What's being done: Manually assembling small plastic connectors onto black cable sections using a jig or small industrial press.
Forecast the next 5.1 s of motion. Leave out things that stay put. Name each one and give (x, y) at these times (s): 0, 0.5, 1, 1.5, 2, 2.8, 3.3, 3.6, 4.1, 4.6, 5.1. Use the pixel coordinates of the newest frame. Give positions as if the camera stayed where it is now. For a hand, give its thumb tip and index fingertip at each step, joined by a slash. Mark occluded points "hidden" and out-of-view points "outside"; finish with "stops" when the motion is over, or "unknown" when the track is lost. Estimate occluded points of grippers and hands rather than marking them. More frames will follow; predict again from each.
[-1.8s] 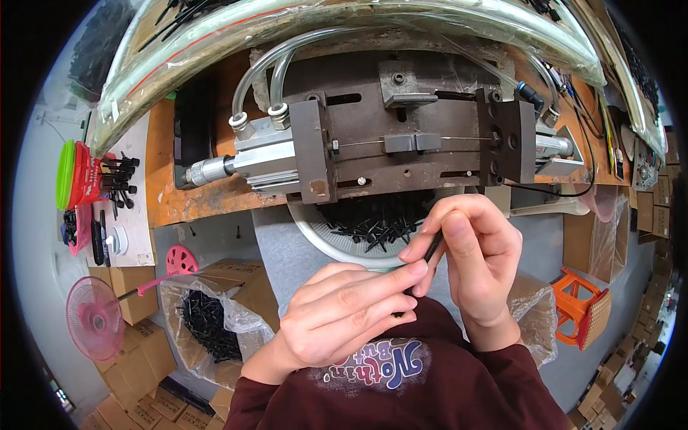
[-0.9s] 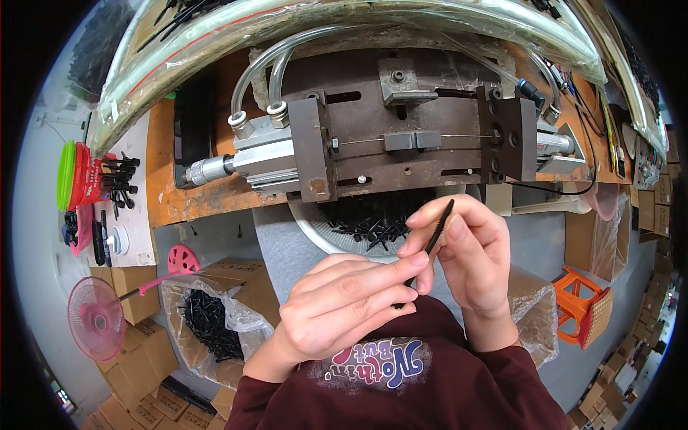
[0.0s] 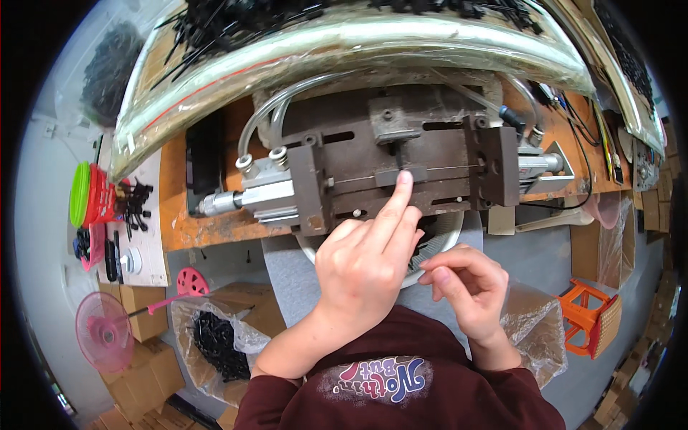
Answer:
black plastic stem with cap: hidden hidden hidden hidden hidden hidden hidden hidden (442, 263) (455, 283) (455, 279)
black plastic stem with cap: hidden hidden hidden hidden hidden hidden hidden outside (461, 201) (467, 241) (495, 247)
right hand: (431, 271)/(425, 264) (412, 288)/(406, 280) (386, 329)/(380, 321) (377, 338)/(371, 330) (371, 325)/(365, 320) outside outside outside (426, 219)/(415, 223) (447, 255)/(433, 259) (467, 254)/(457, 251)

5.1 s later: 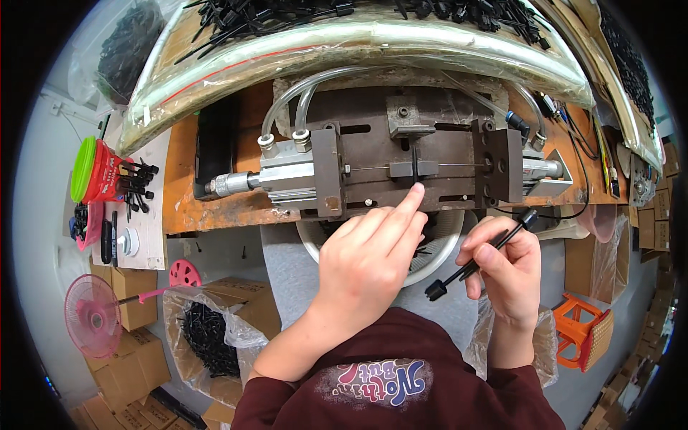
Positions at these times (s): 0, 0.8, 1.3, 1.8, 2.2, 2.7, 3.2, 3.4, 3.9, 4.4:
black plastic stem with cap: (464, 271) (483, 246) (433, 217) (414, 166) (414, 165) hidden hidden hidden hidden hidden
black plastic stem with cap: (505, 238) (529, 226) (538, 222) (540, 233) (462, 213) (412, 161) (411, 177) hidden hidden hidden
black plastic stem with cap: hidden hidden hidden hidden hidden hidden hidden hidden (479, 2) (438, 220)
left hand: (414, 239)/(417, 220) (414, 227)/(416, 208) (419, 277)/(431, 253) (413, 231)/(417, 210) (413, 231)/(418, 212) (395, 304)/(400, 289) (401, 293)/(406, 261) (404, 298)/(412, 260) (409, 305)/(421, 277) (406, 268)/(414, 217)
right hand: (476, 246)/(467, 243) (517, 224)/(503, 214) (522, 218)/(513, 182) (600, 278)/(530, 198) (451, 255)/(461, 227) (428, 234)/(423, 209) (489, 97)/(500, 73) outside (500, 8)/(499, 4) (458, 188)/(446, 170)

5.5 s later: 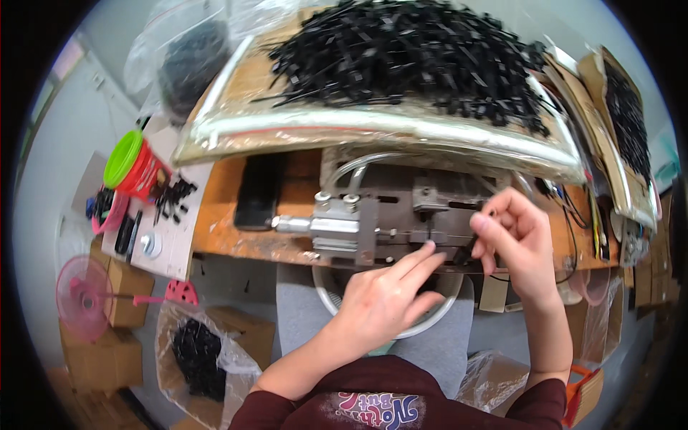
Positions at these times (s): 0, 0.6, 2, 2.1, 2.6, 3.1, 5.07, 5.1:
black plastic stem with cap: (430, 236) (169, 232) stops
black plastic stem with cap: (473, 241) (428, 244) hidden hidden hidden hidden hidden hidden
black plastic stem with cap: hidden hidden hidden hidden (459, 81) (536, 76) (490, 315) (487, 315)
left hand: (436, 294)/(437, 263) (181, 239)/(176, 238) (300, 298)/(297, 286) (310, 302)/(308, 290) (308, 298)/(311, 286) (344, 307)/(351, 296) (430, 315)/(435, 296) (433, 324)/(438, 307)
right hand: (475, 219)/(482, 224) (453, 241)/(443, 216) (444, 96)/(457, 55) (436, 82)/(437, 32) (466, 93)/(463, 74) (520, 90)/(524, 85) (452, 293)/(443, 292) (449, 294)/(440, 294)

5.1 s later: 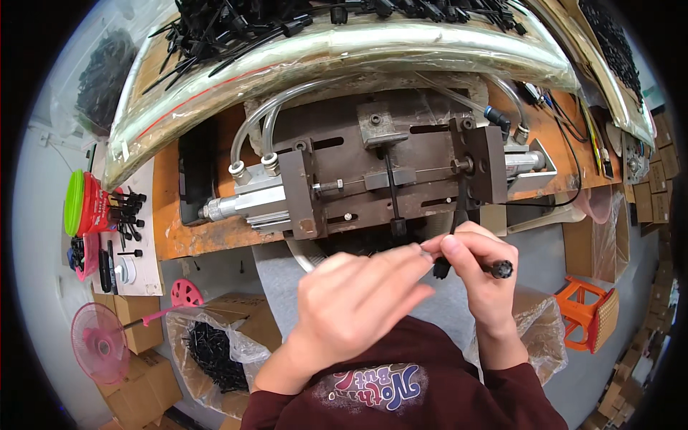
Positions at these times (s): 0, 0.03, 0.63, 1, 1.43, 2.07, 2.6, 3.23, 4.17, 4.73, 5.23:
black plastic stem with cap: (451, 231) (447, 229) (393, 181) (391, 176) hidden hidden hidden hidden hidden hidden hidden
black plastic stem with cap: (492, 267) (488, 267) (510, 243) (510, 246) (397, 227) (393, 174) (394, 170) hidden hidden hidden hidden
black plastic stem with cap: hidden hidden hidden hidden hidden hidden hidden hidden hidden (432, 276) (389, 175)
black plastic stem with cap: hidden hidden hidden hidden hidden hidden outside (481, 176) (558, 234) (487, 219) (534, 223)
left hand: (416, 277)/(415, 255) (421, 288)/(421, 269) (404, 251)/(404, 226) (400, 244)/(398, 220) (398, 276)/(391, 242) (401, 239)/(400, 221) (401, 237)/(400, 221) (422, 240)/(421, 217) (398, 240)/(398, 221) (431, 330)/(438, 294) (400, 241)/(401, 219)
right hand: (439, 244)/(427, 245) (435, 247)/(423, 247) (543, 238)/(482, 238) (493, 256)/(488, 240) (426, 186)/(435, 117) outside outside (434, 199)/(434, 178) (528, 229)/(533, 202) (473, 204)/(472, 177) (548, 218)/(524, 210)

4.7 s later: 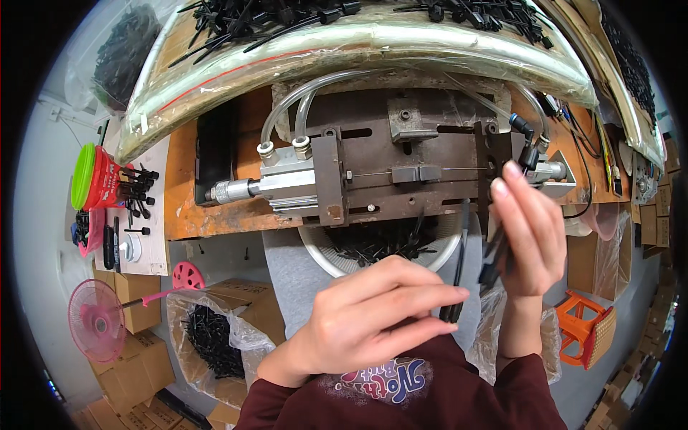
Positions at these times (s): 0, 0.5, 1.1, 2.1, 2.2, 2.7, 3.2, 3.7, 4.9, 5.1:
black plastic stem with cap: (459, 269) (416, 170) (420, 197) hidden hidden hidden hidden hidden hidden hidden
black plastic stem with cap: hidden hidden (476, 268) (417, 170) (417, 170) (420, 196) hidden hidden hidden hidden
black plastic stem with cap: hidden hidden hidden (504, 238) (504, 241) (462, 262) (419, 180) (417, 171) hidden hidden
black plastic stem with cap: (507, 220) (550, 228) (494, 243) (531, 237) (534, 238) (500, 251) (517, 222) (493, 244) (418, 310) (307, 290)
left hand: (446, 325)/(459, 288) (419, 236)/(423, 214) (449, 318)/(466, 293) (416, 235)/(422, 212) (417, 236)/(421, 212) (470, 329)/(474, 281) (422, 246)/(426, 218) (418, 235)/(422, 212) (402, 335)/(411, 323) (335, 310)/(317, 301)
right hand: (495, 205)/(498, 180) (563, 225)/(541, 216) (491, 240)/(472, 238) (515, 212)/(498, 216) (516, 211)/(500, 215) (465, 230)/(479, 215) (505, 225)/(510, 208) (488, 242)/(494, 244) (561, 125)/(523, 122) unknown

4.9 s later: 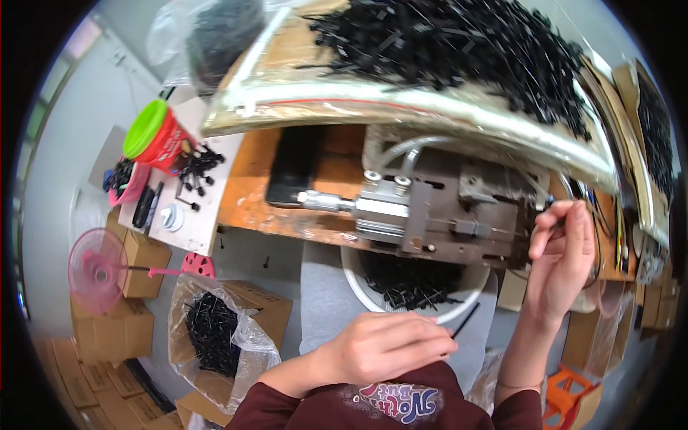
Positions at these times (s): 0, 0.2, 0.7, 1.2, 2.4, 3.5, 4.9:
black plastic stem with cap: (460, 328) (387, 294) (200, 241) (221, 182) (227, 177) stops
black plastic stem with cap: hidden hidden hidden hidden hidden (457, 248) (468, 233)
left hand: (436, 352)/(449, 340) (390, 321)/(387, 307) (208, 244)/(205, 230) (227, 183)/(223, 180) (355, 282)/(354, 260) (440, 281)/(450, 239) (453, 291)/(462, 275)
right hand: (581, 208)/(556, 202) (571, 39)/outside outside (481, 116)/(471, 114) (494, 56)/(501, 34) (486, 239)/(482, 225) (490, 285)/(496, 267)

